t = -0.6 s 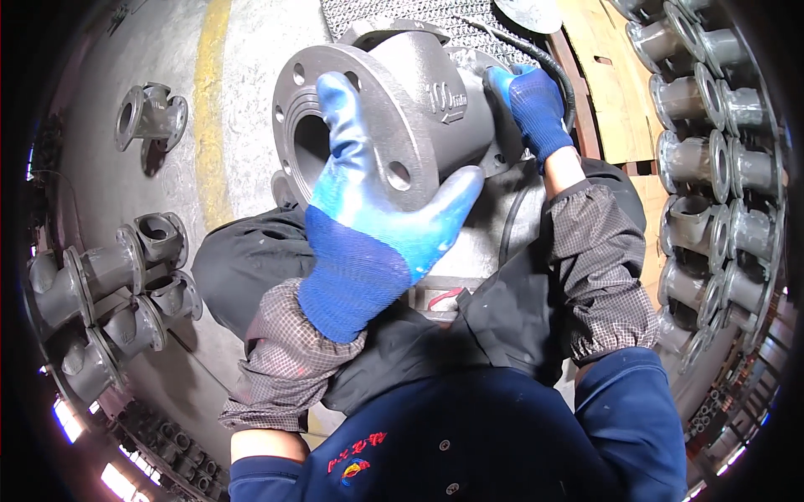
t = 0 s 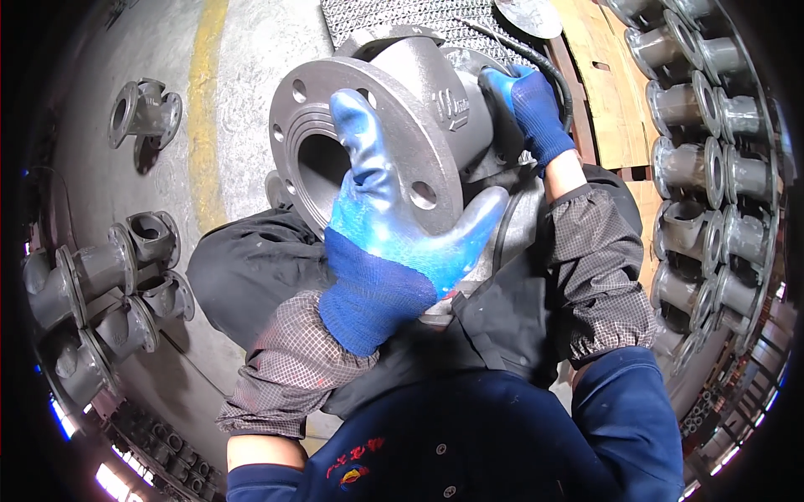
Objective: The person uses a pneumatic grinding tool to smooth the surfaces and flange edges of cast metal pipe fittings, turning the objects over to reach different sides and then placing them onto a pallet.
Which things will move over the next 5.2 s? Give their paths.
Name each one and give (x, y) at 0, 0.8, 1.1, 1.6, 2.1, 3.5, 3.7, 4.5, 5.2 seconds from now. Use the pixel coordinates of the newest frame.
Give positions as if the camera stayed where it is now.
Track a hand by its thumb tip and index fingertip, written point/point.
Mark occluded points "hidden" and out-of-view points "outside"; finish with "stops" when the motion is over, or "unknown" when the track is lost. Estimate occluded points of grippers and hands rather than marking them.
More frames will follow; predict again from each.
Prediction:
grey flanged cast metal pipe fitting: (396, 123) (407, 100) (410, 84) (378, 152) (405, 133) (457, 121) (469, 130) (435, 148) (441, 130)
long thin dark metal hand tool: hidden (513, 194) (493, 185) (522, 154) (517, 187) (565, 108) (546, 108) (553, 94) (600, 105)
left hand: (478, 203)/(369, 94) (466, 120)/(388, 76) (372, 98)/(368, 46) (264, 123)/(260, 102) (225, 53)/(281, 36) (446, 152)/(419, 33) (476, 190)/(486, 88) (351, 123)/(352, 108) (407, 126)/(409, 71)
right hand: (487, 71)/(499, 72) (523, 122)/(502, 130) (510, 115)/(489, 126) (509, 129)/(494, 123) (516, 135)/(492, 145) (566, 53)/(515, 58) (546, 42)/(497, 46) (530, 85)/(506, 86) (582, 79)/(557, 60)

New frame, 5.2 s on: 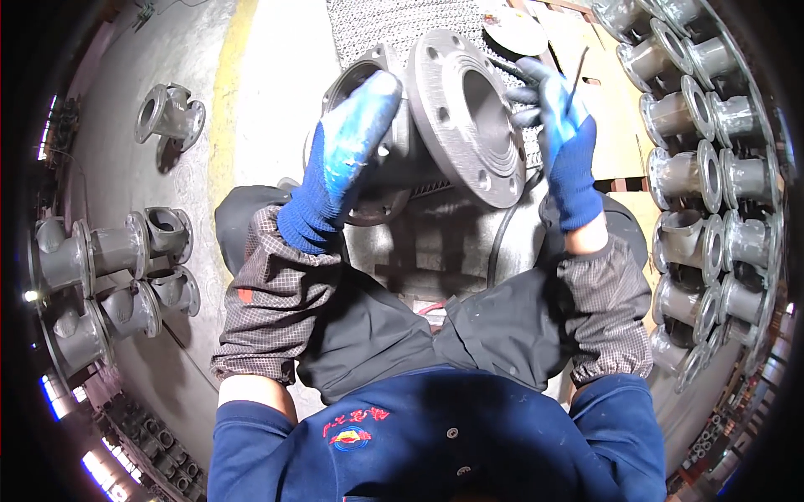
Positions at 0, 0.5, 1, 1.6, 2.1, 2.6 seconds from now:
grey flanged cast metal pipe fitting: (421, 128) (471, 138) (476, 121) (470, 131) (403, 120) (405, 101)
long thin dark metal hand tool: (569, 103) (568, 163) (570, 143) (569, 167) (528, 149) hidden
left hand: (387, 120)/(392, 78) (367, 104)/(372, 101) (405, 64)/(422, 82) (414, 93)/(403, 86) (361, 112)/(330, 60) (364, 107)/(338, 52)
right hand: (549, 80)/(528, 67) (565, 135)/(548, 129) (564, 110)/(548, 109) (546, 153)/(551, 129) (520, 124)/(506, 124) (512, 87)/(515, 66)

